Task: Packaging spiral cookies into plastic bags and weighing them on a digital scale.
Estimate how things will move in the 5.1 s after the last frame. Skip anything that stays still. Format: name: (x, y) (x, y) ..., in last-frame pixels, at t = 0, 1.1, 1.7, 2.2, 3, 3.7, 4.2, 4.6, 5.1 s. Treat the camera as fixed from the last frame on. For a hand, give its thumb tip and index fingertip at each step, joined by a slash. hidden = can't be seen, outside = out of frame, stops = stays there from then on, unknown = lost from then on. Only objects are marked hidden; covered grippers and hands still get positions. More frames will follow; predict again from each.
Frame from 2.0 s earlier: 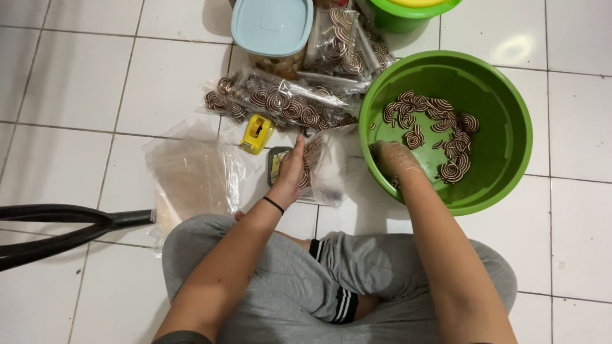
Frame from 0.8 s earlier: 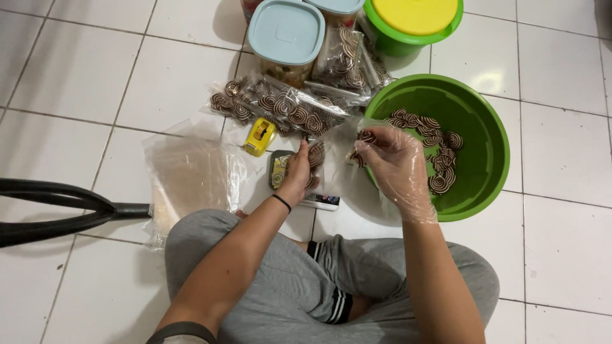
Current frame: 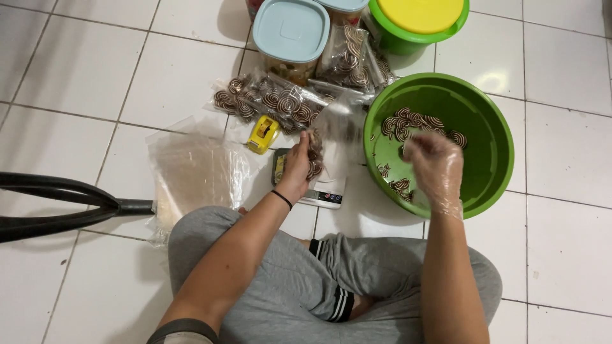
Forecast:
clear plastic bag of spiral cookies: (327, 145) (329, 147) (329, 147) (329, 147) (324, 147) (399, 160) (421, 151) (415, 155) (418, 161)
pale broken cookie piece: hidden hidden hidden hidden hidden (360, 168) (383, 157) (384, 160) (411, 141)
left hand: (307, 128)/(317, 148) (311, 142)/(310, 142) (304, 134)/(306, 135) (305, 132)/(308, 135) (300, 133)/(301, 131) (377, 181)/(374, 171) (391, 164)/(389, 157) (391, 171)/(390, 161) (395, 154)/(397, 145)
right hand: (406, 142)/(407, 139) (368, 138)/(370, 125) (349, 215)/(347, 215) (363, 201)/(364, 200) (332, 157)/(333, 156) (381, 197)/(387, 166) (406, 174)/(409, 162) (401, 176)/(404, 172) (412, 166)/(410, 168)

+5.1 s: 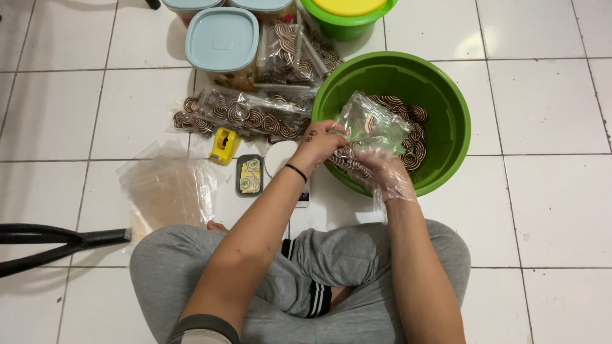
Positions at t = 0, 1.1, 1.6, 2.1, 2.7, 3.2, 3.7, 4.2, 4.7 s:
clear plastic bag of spiral cookies: (363, 143) (310, 164) (346, 156) (352, 152) (275, 147) (277, 152) (282, 160) stops
pale broken cookie piece: (369, 124) (390, 130) stops
left hand: (344, 140)/(345, 131) (302, 159)/(304, 150) (353, 115)/(348, 133) (347, 114)/(350, 114) (259, 147)/(264, 147) (253, 128)/(238, 111) (260, 158)/(261, 157) stops
right hand: (354, 149)/(356, 152) (326, 154)/(325, 151) (369, 150)/(364, 150) (371, 149)/(369, 150) (330, 159)/(327, 157) (306, 200)/(308, 195) (317, 198)/(316, 186) (308, 192)/(317, 175) (290, 162)/(307, 160)

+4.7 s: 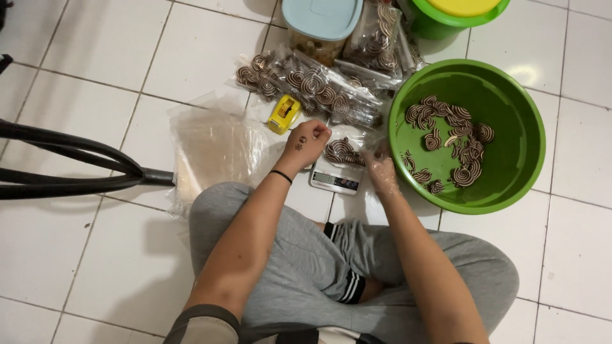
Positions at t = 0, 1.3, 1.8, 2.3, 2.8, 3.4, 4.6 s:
clear plastic bag of spiral cookies: (347, 141) (344, 171) (341, 140) (288, 97) (296, 100) (339, 140) (350, 168)
small square label: hidden hidden hidden hidden hidden (399, 150) (350, 166)
left hand: (329, 133)/(328, 133) (353, 138)/(333, 155) (321, 101)/(326, 113) (239, 81)/(254, 97) (247, 79)/(261, 96) (303, 100)/(310, 117) (350, 130)/(344, 142)
right hand: (355, 146)/(367, 148) (362, 156)/(368, 156) (381, 150)/(380, 151) (304, 158)/(307, 159) (306, 151)/(304, 153) (401, 144)/(409, 146) (344, 170)/(348, 167)

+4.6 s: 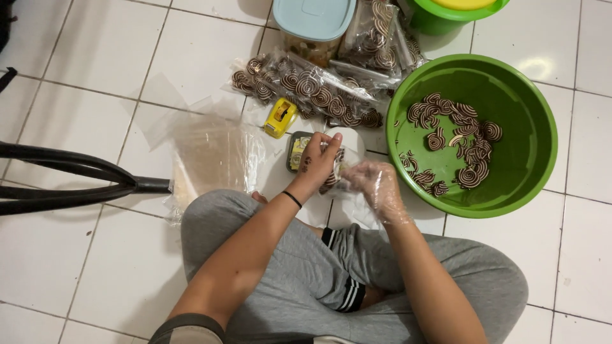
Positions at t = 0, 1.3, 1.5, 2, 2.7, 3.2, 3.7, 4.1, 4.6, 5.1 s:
clear plastic bag of spiral cookies: (342, 174) (372, 187) (372, 189) (353, 145) (359, 149) (351, 164) (366, 143) (365, 149) (357, 167) (364, 171)
small square label: (342, 172) hidden hidden (340, 171) (339, 175) (338, 187) (351, 169) (350, 171) (342, 190) (352, 195)
left hand: (341, 135)/(337, 147) (355, 190)/(369, 143) (363, 175)/(365, 178) (335, 131)/(337, 149) (333, 132)/(332, 152) (325, 123)/(333, 127) (352, 151)/(353, 151) (350, 152)/(351, 151) (349, 153)/(352, 154) (360, 163)/(359, 166)
right hand: (336, 176)/(340, 172) (398, 170)/(389, 167) (415, 153)/(400, 165) (367, 156)/(370, 162) (364, 172)/(364, 171) (362, 188)/(362, 190) (397, 145)/(394, 158) (389, 150)/(401, 146) (381, 168)/(383, 165) (393, 161)/(389, 165)

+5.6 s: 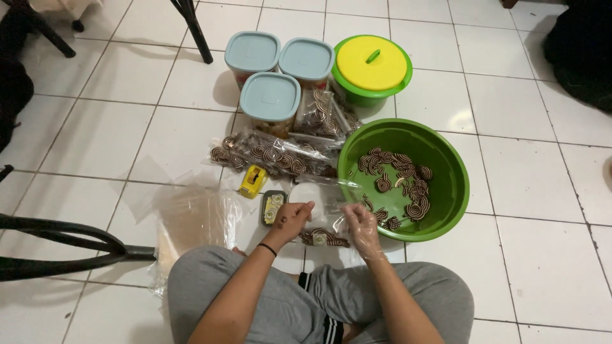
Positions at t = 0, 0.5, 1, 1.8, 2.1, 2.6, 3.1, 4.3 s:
left hand: (311, 202)/(310, 221) (311, 210)/(317, 209) (311, 204)/(320, 201) (315, 207)/(317, 193) (313, 200)/(314, 194) (304, 198)/(313, 195) (313, 212)/(317, 204) (315, 208)/(320, 203)
right hand: (342, 205)/(339, 207) (337, 214)/(336, 211) (342, 206)/(339, 196) (337, 211)/(338, 204) (345, 207)/(346, 200) (356, 204)/(353, 199) (335, 212)/(336, 200) (333, 215)/(333, 211)

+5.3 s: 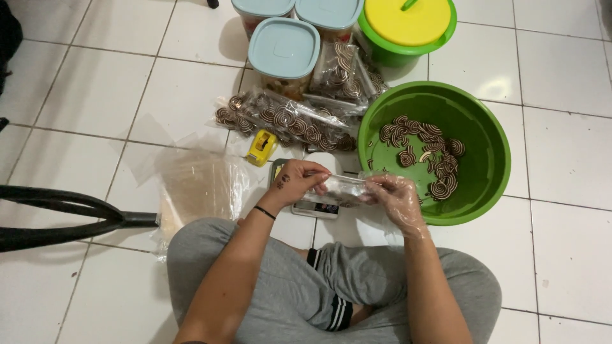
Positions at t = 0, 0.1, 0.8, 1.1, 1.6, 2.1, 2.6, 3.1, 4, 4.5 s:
clear plastic bag of spiral cookies: (343, 190) (336, 195) (346, 187) (340, 189) (339, 191) (340, 188) (335, 205) (336, 199) (334, 204) (332, 200)
left hand: (327, 178)/(332, 176) (324, 175)/(331, 171) (326, 176)/(332, 169) (319, 174)/(330, 168) (325, 175)/(328, 169) (324, 176)/(328, 168) (332, 193)/(334, 191) (326, 179)/(332, 175) (326, 188)/(331, 181) (327, 187)/(331, 182)
right hand: (365, 183)/(365, 178) (369, 186)/(366, 178) (366, 186)/(367, 179) (367, 190)/(363, 182) (363, 186)/(363, 180) (363, 189)/(363, 177) (345, 201)/(344, 198) (360, 189)/(357, 186) (349, 194)/(348, 194) (346, 194)/(344, 189)

